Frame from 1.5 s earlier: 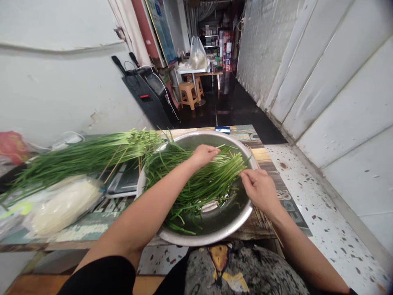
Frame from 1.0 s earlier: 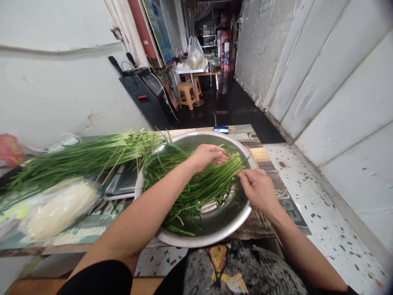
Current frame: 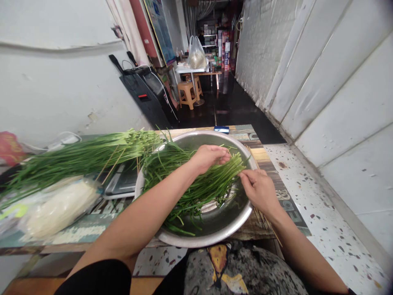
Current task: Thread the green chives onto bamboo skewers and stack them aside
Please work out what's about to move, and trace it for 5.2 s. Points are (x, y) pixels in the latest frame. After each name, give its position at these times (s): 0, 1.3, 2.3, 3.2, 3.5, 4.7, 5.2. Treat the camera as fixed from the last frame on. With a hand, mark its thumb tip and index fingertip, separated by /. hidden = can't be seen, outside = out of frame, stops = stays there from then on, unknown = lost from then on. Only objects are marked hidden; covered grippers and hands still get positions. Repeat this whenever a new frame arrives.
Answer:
green chive stalk: (225, 150) (225, 150) (226, 150) (226, 150) (225, 150) (231, 155) hidden
left hand: (228, 152)/(228, 152) (226, 153)/(228, 152) (228, 153)/(229, 152) (227, 153)/(229, 152) (229, 153)/(229, 152) (233, 157)/(232, 155) (218, 165)/(220, 165)

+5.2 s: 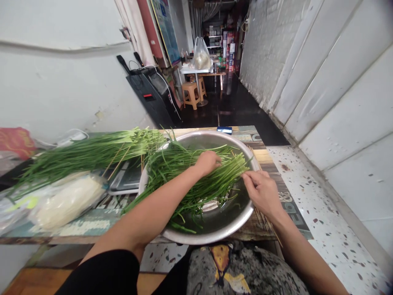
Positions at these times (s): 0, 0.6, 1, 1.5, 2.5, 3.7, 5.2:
green chive stalk: hidden hidden hidden hidden hidden (217, 159) (231, 151)
left hand: (220, 165)/(222, 165) (220, 167)/(222, 169) (222, 155)/(224, 153) (228, 155)/(232, 152) (228, 156)/(231, 152) (217, 163)/(217, 164) (230, 155)/(230, 153)

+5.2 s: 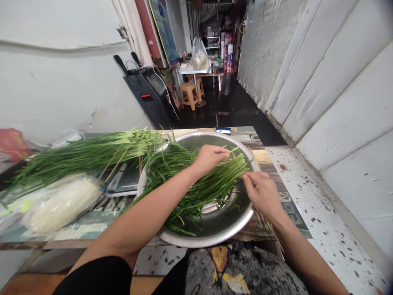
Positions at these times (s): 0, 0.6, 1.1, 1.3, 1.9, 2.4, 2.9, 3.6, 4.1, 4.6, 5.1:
green chive stalk: hidden (214, 149) (220, 151) (224, 148) (230, 151) (234, 155) hidden hidden hidden hidden hidden
green chive stalk: hidden hidden hidden hidden hidden hidden hidden hidden (211, 148) (219, 146) (228, 151)
left hand: (230, 155)/(229, 153) (211, 149)/(215, 145) (218, 155)/(221, 154) (222, 152)/(225, 151) (229, 155)/(230, 153) (230, 158)/(234, 157) (212, 157)/(213, 159) (209, 152)/(210, 153) (206, 153)/(211, 148) (216, 148)/(220, 148) (227, 156)/(229, 153)

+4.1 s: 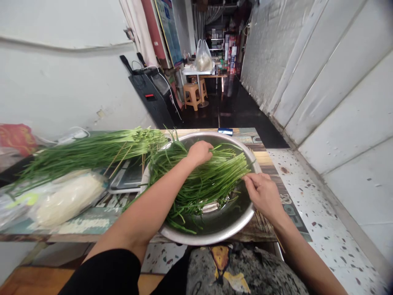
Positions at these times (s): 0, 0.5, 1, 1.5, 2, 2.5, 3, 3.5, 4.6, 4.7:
green chive stalk: (213, 148) (221, 147) (230, 151) (231, 152) (232, 152) hidden hidden hidden hidden hidden
left hand: (208, 153)/(212, 148) (218, 149)/(222, 148) (229, 156)/(231, 153) (231, 156)/(231, 153) (231, 157)/(232, 154) (224, 151)/(226, 150) (238, 159)/(237, 164) (247, 162)/(245, 170) (222, 154)/(223, 151) (222, 153)/(222, 151)
right hand: (245, 177)/(243, 184) (245, 177)/(243, 184) (246, 177)/(243, 184) (245, 177)/(244, 186) (245, 177)/(243, 185) (246, 177)/(242, 182) (251, 180)/(242, 177) (255, 178)/(248, 183) (246, 171)/(242, 178) (244, 171)/(242, 179)

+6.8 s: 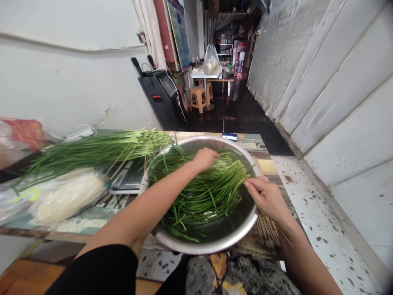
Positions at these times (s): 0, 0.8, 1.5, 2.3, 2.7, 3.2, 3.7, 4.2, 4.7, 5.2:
green chive stalk: (219, 156) (225, 154) (229, 154) (229, 155) (234, 162) hidden hidden hidden hidden hidden
green chive stalk: hidden hidden hidden hidden hidden hidden (220, 155) (226, 154) (224, 152) (229, 153)
left hand: (217, 161)/(221, 159) (223, 158)/(226, 157) (226, 159)/(229, 156) (224, 159)/(230, 157) (227, 163)/(235, 164) (214, 161)/(216, 163) (220, 160)/(220, 162) (226, 157)/(227, 155) (221, 155)/(224, 151) (229, 157)/(228, 156)

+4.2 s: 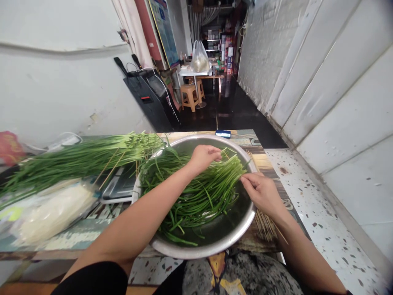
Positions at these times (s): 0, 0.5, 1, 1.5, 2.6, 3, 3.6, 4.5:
green chive stalk: hidden hidden hidden hidden hidden (215, 155) (215, 150) (224, 151)
left hand: (221, 155)/(222, 153) (216, 154)/(219, 149) (224, 154)/(223, 154) (223, 154)/(223, 152) (210, 161)/(214, 162) (214, 163)/(217, 162) (213, 152)/(216, 151) (221, 155)/(225, 154)

